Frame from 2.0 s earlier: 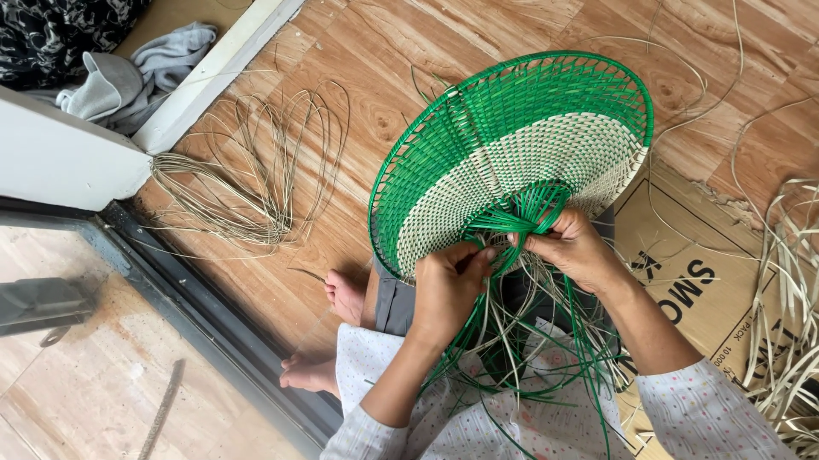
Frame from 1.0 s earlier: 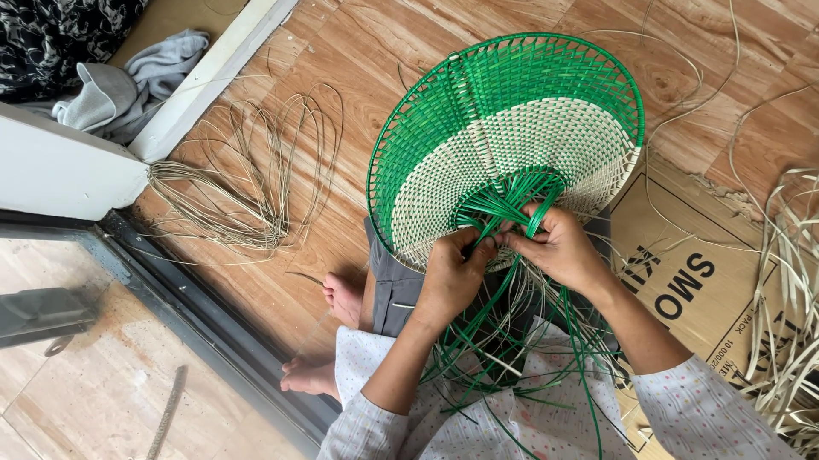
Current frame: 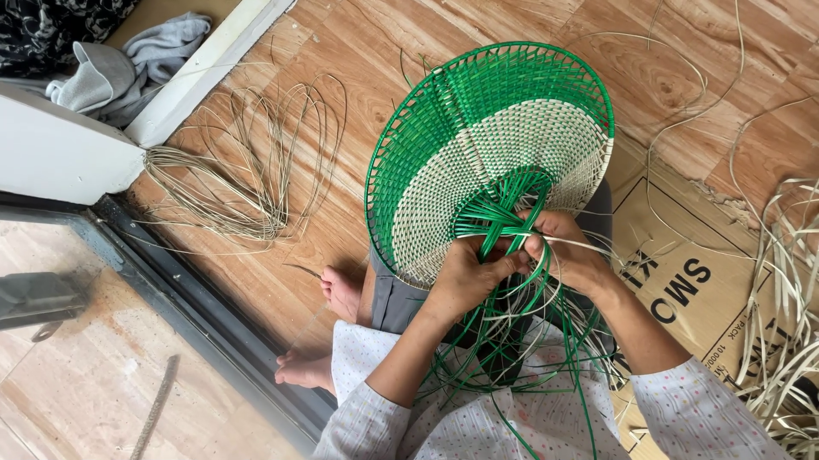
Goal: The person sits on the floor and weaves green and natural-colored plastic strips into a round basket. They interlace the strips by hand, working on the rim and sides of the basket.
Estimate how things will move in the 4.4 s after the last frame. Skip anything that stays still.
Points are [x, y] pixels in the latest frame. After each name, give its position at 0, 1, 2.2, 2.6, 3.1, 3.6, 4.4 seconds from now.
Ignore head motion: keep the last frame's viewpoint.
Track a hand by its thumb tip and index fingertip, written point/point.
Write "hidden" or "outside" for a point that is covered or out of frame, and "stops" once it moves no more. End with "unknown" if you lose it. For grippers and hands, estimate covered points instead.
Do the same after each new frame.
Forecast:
round green and cream woven basket with loose strip ends: [489, 164] [521, 170] [570, 120] [563, 113] [561, 120] [565, 107] [580, 96]
left hand: [536, 252]/[534, 248] [515, 240]/[523, 263] [527, 180]/[518, 206] [529, 169]/[512, 202] [536, 167]/[533, 194] [531, 161]/[517, 193] [565, 149]/[549, 181]
right hand: [525, 241]/[503, 236] [589, 212]/[547, 242] [545, 185]/[547, 217] [544, 171]/[542, 206] [543, 167]/[562, 191] [545, 182]/[537, 199] [559, 163]/[552, 161]

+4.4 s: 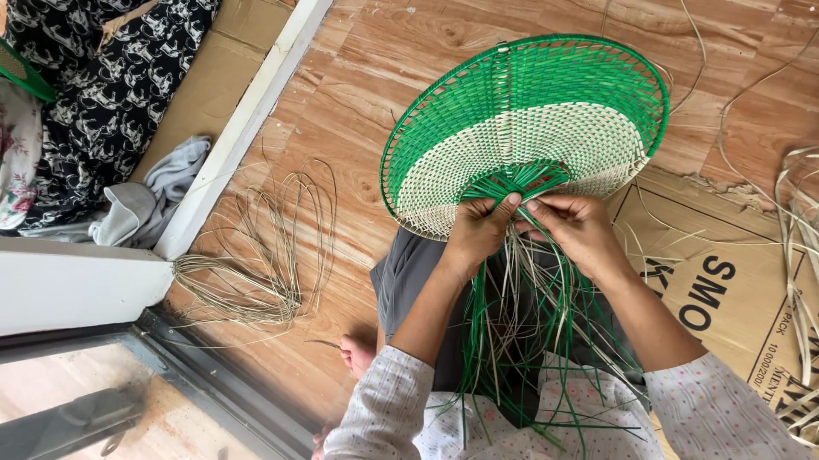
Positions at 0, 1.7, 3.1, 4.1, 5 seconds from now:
round green and cream woven basket with loose strip ends: [522, 141] [489, 143] [499, 187] [512, 199] [515, 194]
left hand: [520, 192]/[512, 225] [494, 198]/[489, 231] [495, 237]/[495, 269] [507, 231]/[508, 272] [508, 227]/[512, 243]
right hand: [522, 203]/[517, 201] [520, 211]/[515, 201] [636, 237]/[623, 214] [528, 240]/[518, 256] [495, 322]/[488, 314]

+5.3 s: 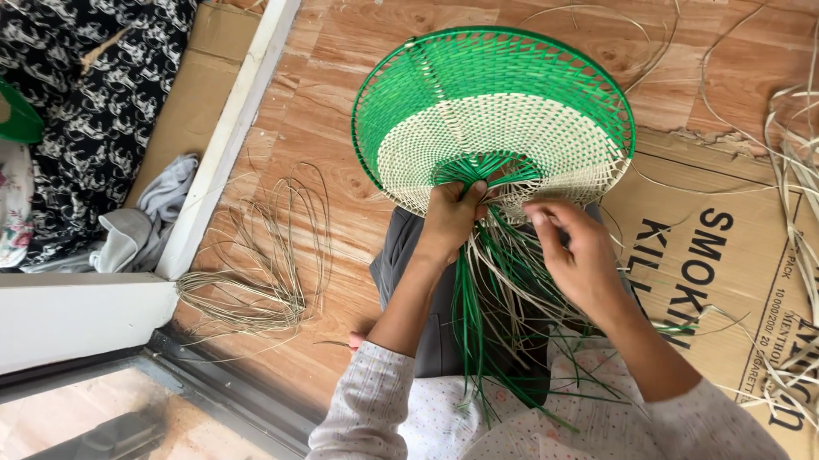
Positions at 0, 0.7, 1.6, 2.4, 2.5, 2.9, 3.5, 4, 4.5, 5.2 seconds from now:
round green and cream woven basket with loose strip ends: [491, 128] [480, 130] [519, 156] [505, 126] [506, 124] [497, 124] [491, 127] [491, 160] [503, 143] [516, 143]
left hand: [483, 183]/[486, 202] [476, 186]/[475, 207] [509, 204]/[502, 204] [506, 194]/[498, 208] [507, 197]/[497, 215] [497, 178]/[491, 221] [498, 195]/[492, 229] [499, 219]/[504, 249] [496, 201]/[507, 227] [506, 210]/[515, 236]
right hand: [534, 216]/[523, 214] [491, 208]/[496, 194] [470, 264]/[459, 265] [514, 212]/[507, 222] [521, 209]/[514, 221] [531, 212]/[524, 227] [527, 209]/[521, 199] [529, 221]/[524, 218] [527, 205]/[521, 218] [533, 216]/[523, 217]

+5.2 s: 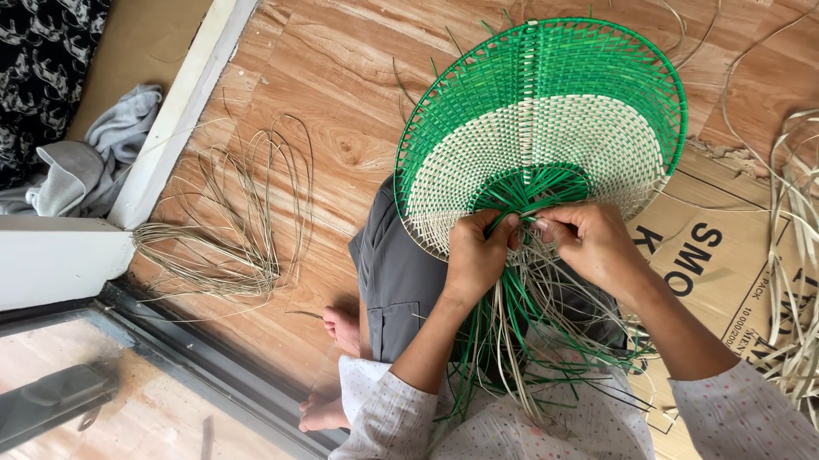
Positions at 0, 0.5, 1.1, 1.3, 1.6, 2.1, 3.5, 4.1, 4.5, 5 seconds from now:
round green and cream woven basket with loose strip ends: [537, 141] [550, 151] [569, 160] [563, 159] [559, 133] [524, 136] [498, 179] [485, 142] [503, 153] [515, 192]
left hand: [515, 214]/[521, 244] [526, 225]/[534, 254] [522, 235]/[529, 263] [515, 235]/[525, 264] [506, 222]/[515, 230] [494, 219]/[502, 237] [478, 251]/[488, 267] [480, 219]/[497, 224] [482, 242]/[488, 254] [493, 252]/[494, 274]
right hand: [541, 222]/[530, 221] [525, 221]/[526, 230] [530, 240]/[533, 251] [526, 246]/[526, 255] [514, 227]/[510, 236] [540, 214]/[519, 221] [532, 240]/[522, 241] [537, 245]/[517, 245] [644, 276]/[641, 294] [661, 231]/[658, 229]

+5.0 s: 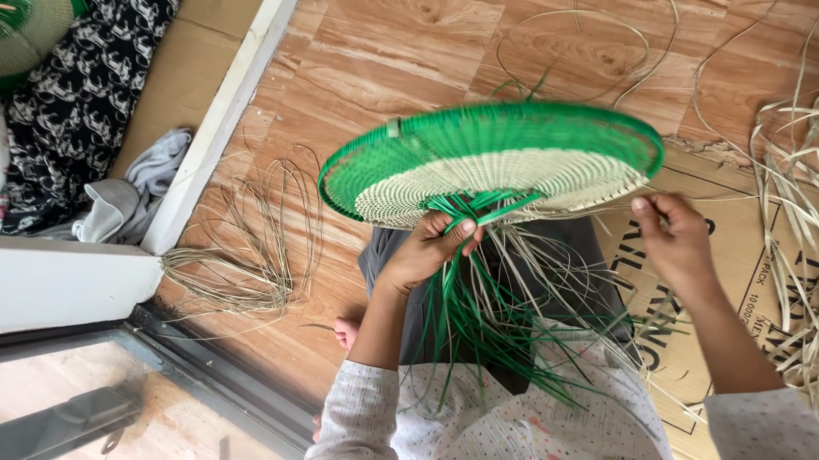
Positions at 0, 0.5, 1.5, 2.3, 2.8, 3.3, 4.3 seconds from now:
round green and cream woven basket with loose strip ends: [489, 170] [501, 143] [554, 162] [540, 170] [548, 185] [533, 186] [519, 172]
left hand: [475, 223]/[479, 247] [497, 204]/[497, 230] [512, 227]/[515, 253] [505, 232]/[512, 252] [508, 227]/[514, 257] [513, 228]/[517, 262] [508, 215]/[485, 254]
right hand: [636, 206]/[634, 207] [509, 206]/[499, 195] [524, 218]/[529, 206] [531, 234]/[530, 230] [542, 227]/[532, 230] [535, 223]/[522, 229] [545, 227]/[535, 215]

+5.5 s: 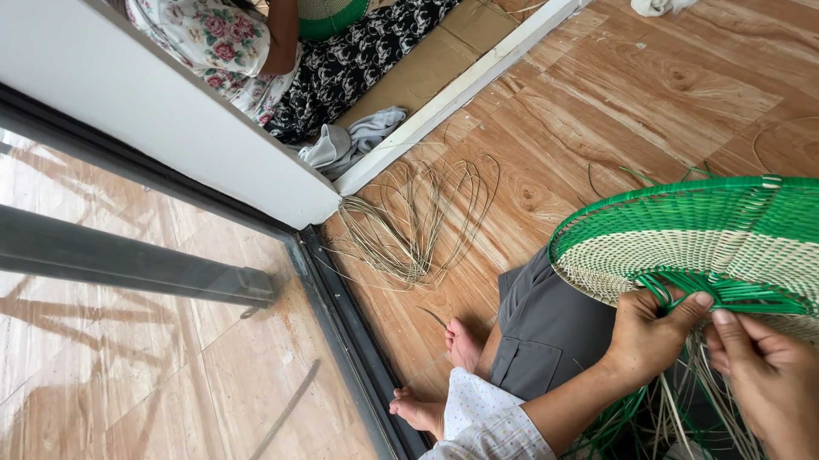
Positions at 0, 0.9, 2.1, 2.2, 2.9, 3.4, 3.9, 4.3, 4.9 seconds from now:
round green and cream woven basket with loose strip ends: [723, 256] [731, 256] [752, 249] [754, 247] [757, 241] [764, 248] [782, 249] [781, 253] [784, 272]
left hand: [707, 296]/[697, 320] [710, 292]/[701, 318] [707, 288]/[692, 336] [708, 286]/[678, 330] [667, 267]/[645, 296] [674, 283]/[654, 310] [672, 283]/[676, 318] [671, 319]/[661, 297] [691, 305]/[680, 310]
right hand: [721, 315]/[710, 325] [713, 311]/[698, 322] [714, 287]/[696, 313] [709, 285]/[692, 309] [697, 295]/[689, 306] [703, 303]/[700, 321] [715, 304]/[702, 322] [714, 307]/[701, 321] [711, 316]/[701, 335]

